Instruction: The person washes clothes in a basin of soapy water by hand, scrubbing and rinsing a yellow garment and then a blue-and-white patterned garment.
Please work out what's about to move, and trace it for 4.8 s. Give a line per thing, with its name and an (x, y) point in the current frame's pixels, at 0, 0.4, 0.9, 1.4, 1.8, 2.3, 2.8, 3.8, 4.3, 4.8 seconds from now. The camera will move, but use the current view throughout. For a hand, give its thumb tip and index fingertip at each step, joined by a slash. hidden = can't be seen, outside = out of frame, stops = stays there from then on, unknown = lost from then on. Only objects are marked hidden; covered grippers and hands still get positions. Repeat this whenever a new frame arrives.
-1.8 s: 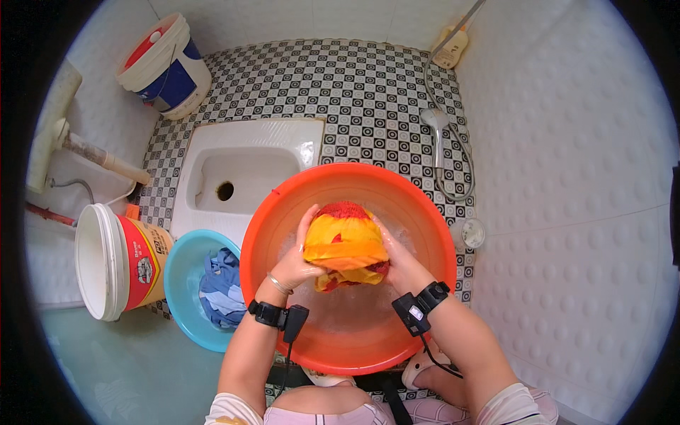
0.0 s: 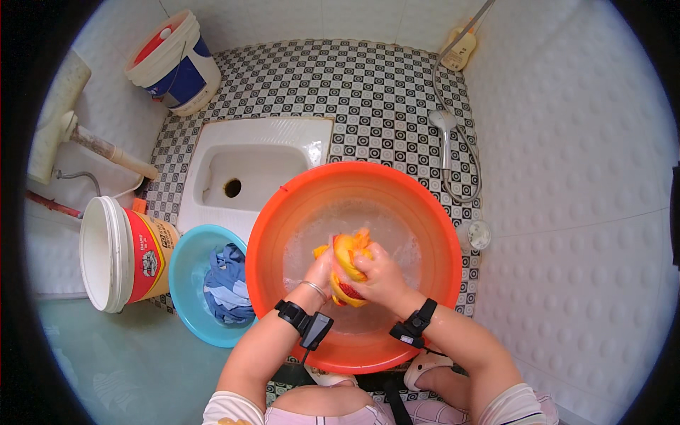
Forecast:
yellow and red garment: (348, 266) (344, 272) (343, 254) (357, 245) (355, 240) (356, 253) (338, 239) (360, 293) (304, 250) (199, 270)
left hand: (335, 237)/(358, 243) (338, 244)/(351, 251) (329, 236)/(330, 234) (351, 249)/(336, 237) (338, 227)/(330, 222) (344, 239)/(342, 240) (324, 209)/(351, 219) (368, 272)/(375, 277) (240, 228)/(229, 231) (225, 310)/(202, 303)
right hand: (345, 276)/(350, 261) (350, 289)/(346, 276) (355, 291)/(350, 274) (372, 226)/(348, 229) (371, 227)/(368, 220) (359, 255)/(362, 240) (332, 241)/(331, 224) (360, 301)/(354, 292) (301, 235)/(291, 222) (201, 246)/(204, 241)

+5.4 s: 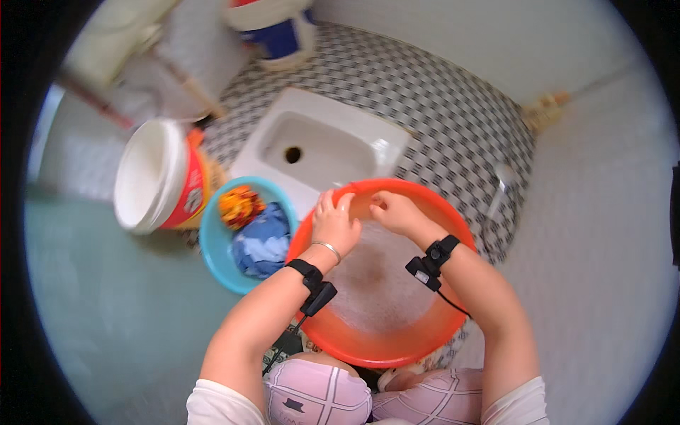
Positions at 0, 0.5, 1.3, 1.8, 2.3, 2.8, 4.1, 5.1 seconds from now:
blue garment with white stripes: hidden hidden hidden hidden outside (466, 403) (404, 280) (410, 259)
grey-lilac striped garment with yellow trim: hidden hidden outside outside outside outside (395, 269) (367, 288)
left hand: (351, 222)/(345, 195) (424, 324)/(431, 302) (418, 406)/(425, 398) (395, 424)/(399, 418) (389, 423)/(405, 403) (463, 394)/(473, 385) (363, 283)/(386, 263) (347, 288)/(341, 249)
right hand: (369, 207)/(373, 198) (459, 316)/(461, 309) (395, 402)/(399, 398) outside (384, 417)/(394, 409) (428, 410)/(450, 400) (393, 309)/(403, 276) (389, 294)/(397, 265)

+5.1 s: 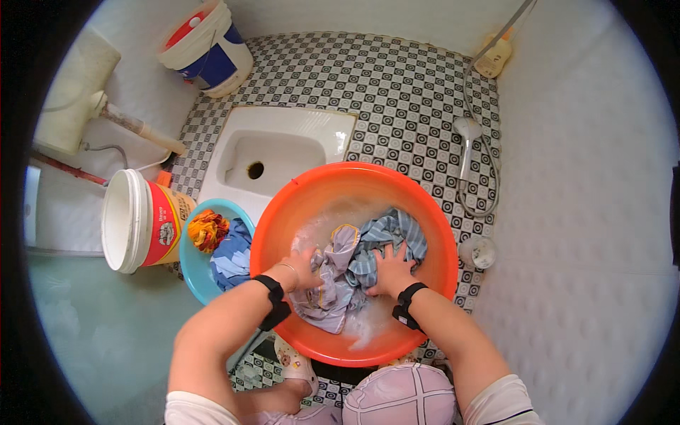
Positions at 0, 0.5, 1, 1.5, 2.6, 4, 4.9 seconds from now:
blue garment with white stripes: (388, 244) (352, 254) (365, 230) (352, 267) (337, 242) (339, 251) (349, 240)
grey-lilac striped garment with yellow trim: (329, 282) (314, 264) (308, 263) (305, 279) (303, 276) (336, 288) (338, 280)
left hand: (324, 287)/(312, 249) (329, 291)/(320, 275) (317, 272)/(293, 259) (315, 270)/(315, 266) (355, 277)/(364, 267) (335, 264)/(335, 259) (321, 248)/(329, 243)
right hand: (374, 286)/(377, 254) (343, 263)/(339, 255) (379, 238)/(395, 209) (349, 243)/(355, 244) (352, 210)/(359, 214) (357, 251)/(364, 248) (381, 224)/(368, 229)

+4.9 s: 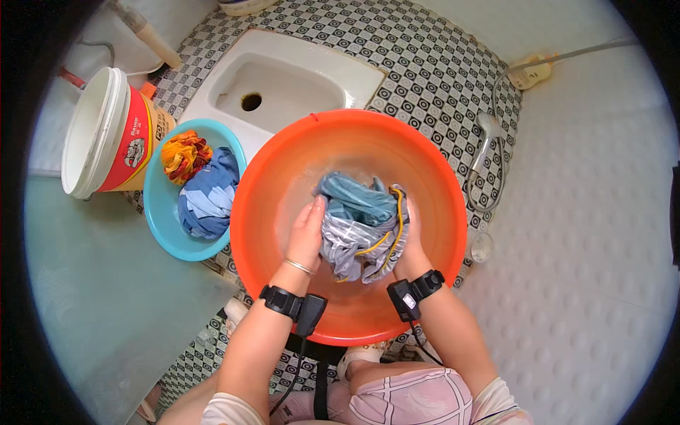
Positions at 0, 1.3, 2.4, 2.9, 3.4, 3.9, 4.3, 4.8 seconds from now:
blue garment with white stripes: (356, 200) (340, 215) (364, 202) (356, 192) (378, 209) (348, 199) (342, 228) (378, 212)
grey-lilac striped garment with yellow trim: (359, 244) (300, 194) (317, 216) (312, 207) (331, 230) (333, 241) (332, 272) (325, 239)
left hand: (322, 202)/(328, 199) (310, 208)/(302, 199) (345, 252)/(323, 221) (330, 243)/(324, 220) (324, 206)/(337, 203) (327, 217)/(312, 203) (326, 205)/(340, 214) (321, 232)/(300, 231)
right hand: (398, 191)/(379, 193) (365, 207)/(379, 200) (361, 258)/(364, 238) (360, 247)/(370, 211) (391, 208)/(385, 199) (349, 227)/(367, 196) (342, 220)/(341, 215) (373, 228)/(398, 203)

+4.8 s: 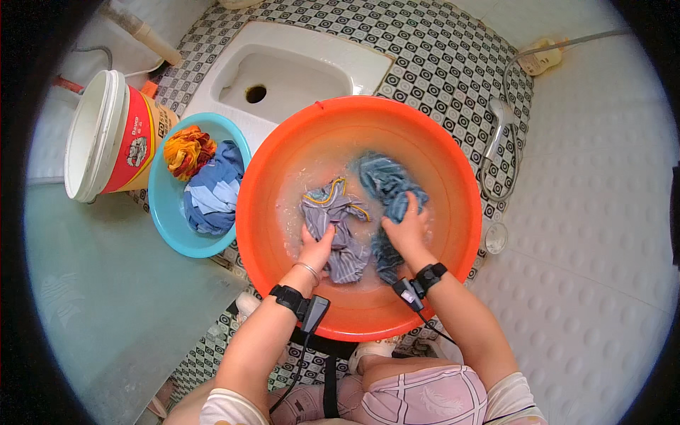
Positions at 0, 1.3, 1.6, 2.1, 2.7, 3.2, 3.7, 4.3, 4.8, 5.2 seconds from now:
blue garment with white stripes: (391, 202) (372, 230) (401, 178) (394, 213) (382, 208) (366, 221) (365, 219) (394, 212) (360, 201) (432, 184)
grey-lilac striped garment with yellow trim: (336, 232) (318, 218) (325, 209) (328, 247) stops
left hand: (332, 223)/(312, 222) (348, 229)/(340, 191) (369, 222)/(342, 184) (367, 192)/(387, 191) (335, 177)/(361, 162) (364, 200)/(370, 196) (348, 198)/(356, 186) (345, 198)/(344, 195) (326, 182)/(324, 164) (321, 141)/(302, 126)
right hand: (386, 219)/(412, 193) (367, 219)/(368, 195) (418, 157)/(404, 140) (422, 196)/(403, 185) (422, 224)/(409, 198) (372, 244)/(378, 235) (406, 227)/(413, 213) (453, 189)/(454, 175) (398, 248)/(397, 240) (508, 164)/(503, 160)

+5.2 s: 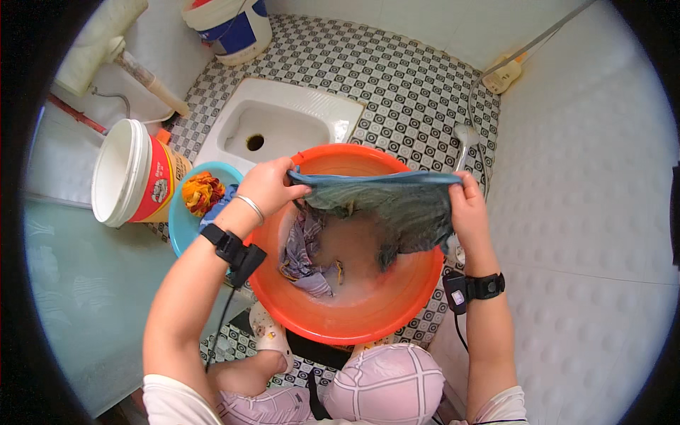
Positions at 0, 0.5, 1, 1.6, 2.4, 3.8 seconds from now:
blue garment with white stripes: (385, 207) (366, 191) (341, 212) (350, 222) (353, 223) (358, 223)
left hand: (300, 183)/(287, 173) (284, 141)/(282, 147) (305, 178)/(300, 163) (321, 213)/(317, 209) (328, 221)/(324, 209) (321, 217)/(315, 216)
right hand: (450, 182)/(446, 179) (452, 179)/(443, 185) (388, 221)/(391, 205) (436, 232)/(437, 224) (444, 254)/(445, 254) (374, 260)/(376, 239)

